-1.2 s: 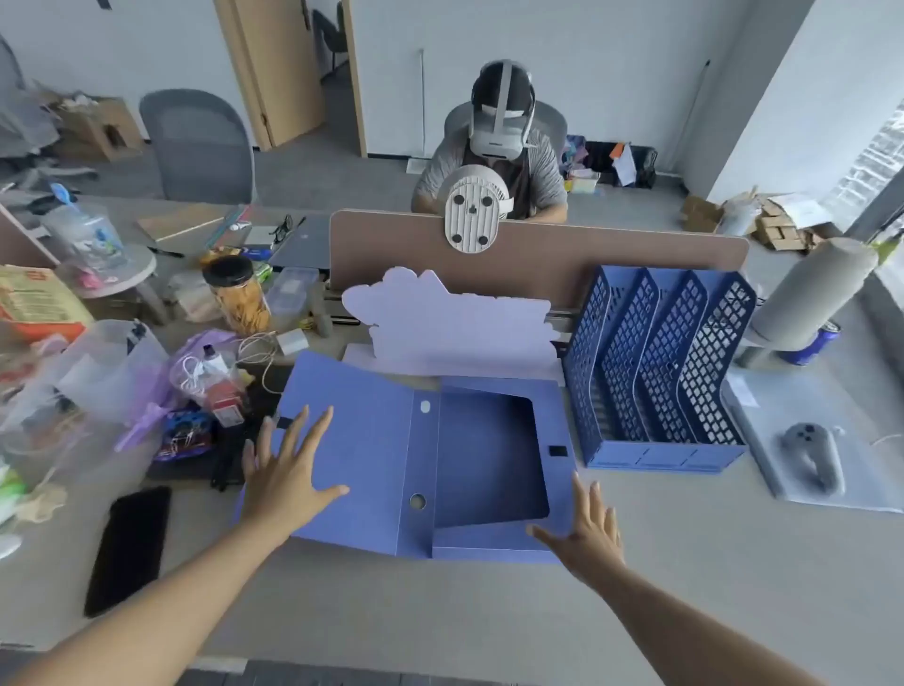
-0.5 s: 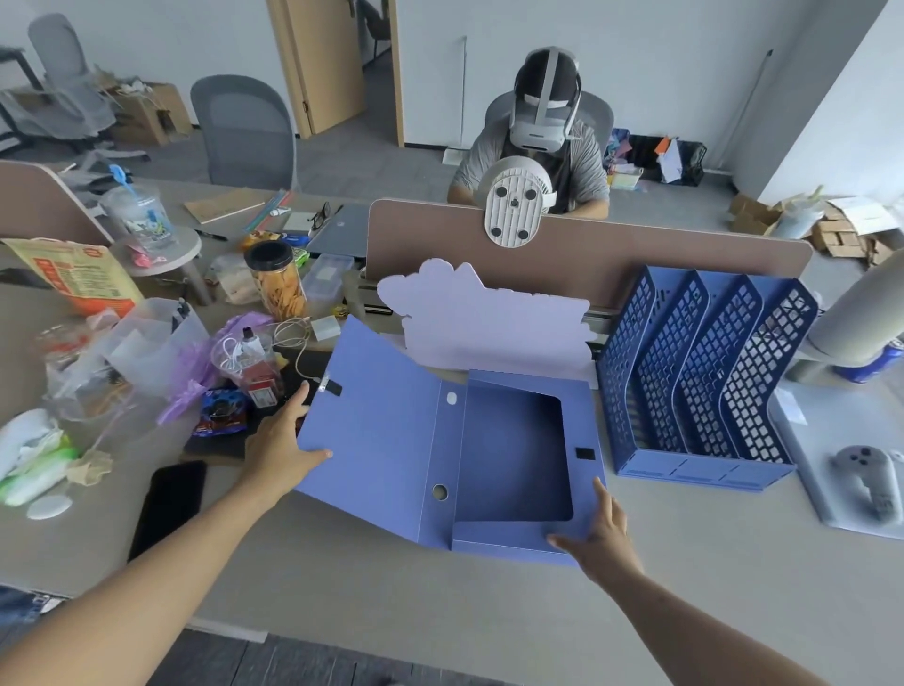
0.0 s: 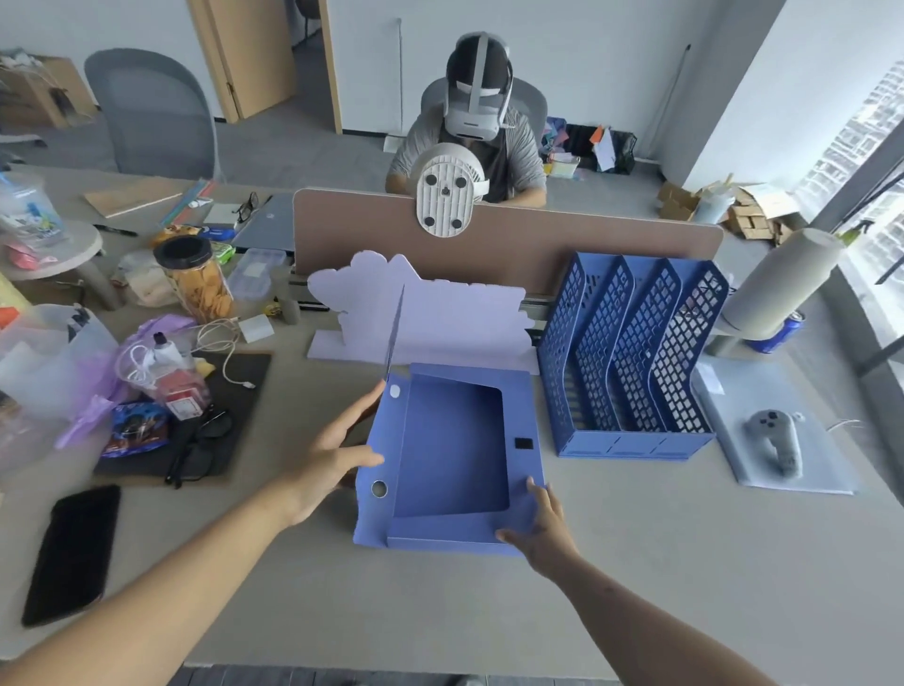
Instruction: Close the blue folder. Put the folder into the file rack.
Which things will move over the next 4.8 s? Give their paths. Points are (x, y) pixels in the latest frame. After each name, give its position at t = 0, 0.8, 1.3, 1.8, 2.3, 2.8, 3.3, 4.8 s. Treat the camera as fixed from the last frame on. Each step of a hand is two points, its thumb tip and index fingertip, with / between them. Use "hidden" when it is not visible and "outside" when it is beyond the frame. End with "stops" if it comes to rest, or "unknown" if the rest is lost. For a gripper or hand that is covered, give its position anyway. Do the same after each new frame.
blue box folder: (452, 455) (458, 443) (475, 460) (477, 462) (475, 460) (474, 460) (446, 379) (677, 311)
left hand: (381, 456)/(389, 382) (440, 472)/(393, 438) (453, 491)/(420, 432) (453, 495)/(425, 434) (447, 482)/(429, 427) (438, 473)/(427, 421) (404, 413)/(384, 352) (726, 243)/(672, 242)
right hand: (498, 531)/(529, 479) (507, 466)/(525, 416) (528, 510)/(546, 464) (531, 512)/(545, 471) (529, 516)/(540, 454) (528, 491)/(539, 457) (501, 395)/(542, 360) (692, 322)/(774, 235)

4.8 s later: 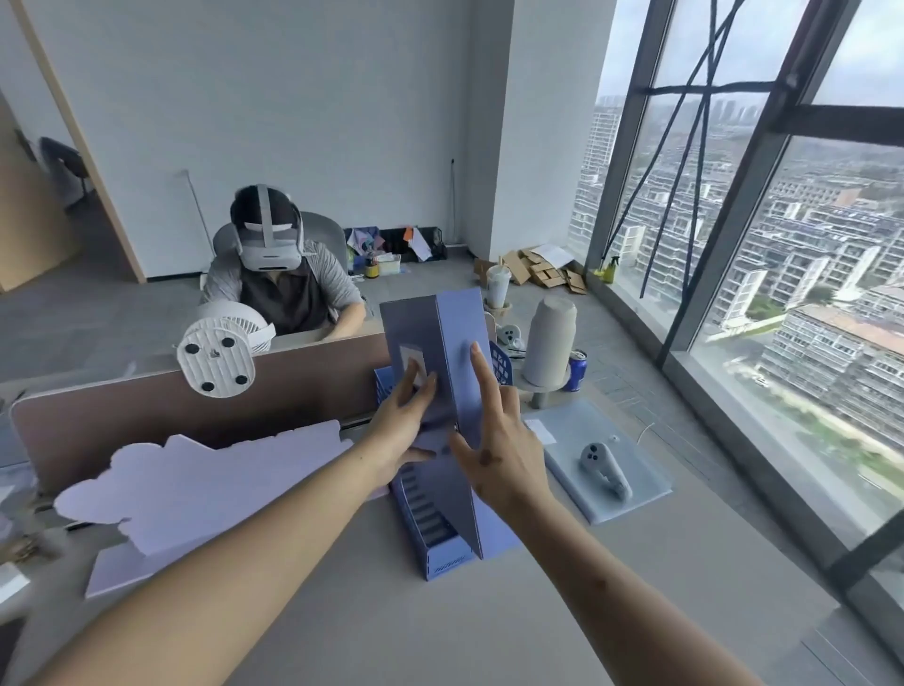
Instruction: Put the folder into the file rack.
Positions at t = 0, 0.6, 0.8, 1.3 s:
blue box folder: (449, 417) (430, 404) (428, 419) (425, 439)
left hand: (443, 364)/(427, 356) (423, 395)/(412, 372) (423, 416)/(414, 396) (413, 447)/(403, 430)
right hand: (454, 431)/(476, 347) (426, 468)/(457, 411) (428, 495)/(451, 438) (451, 518)/(460, 457)

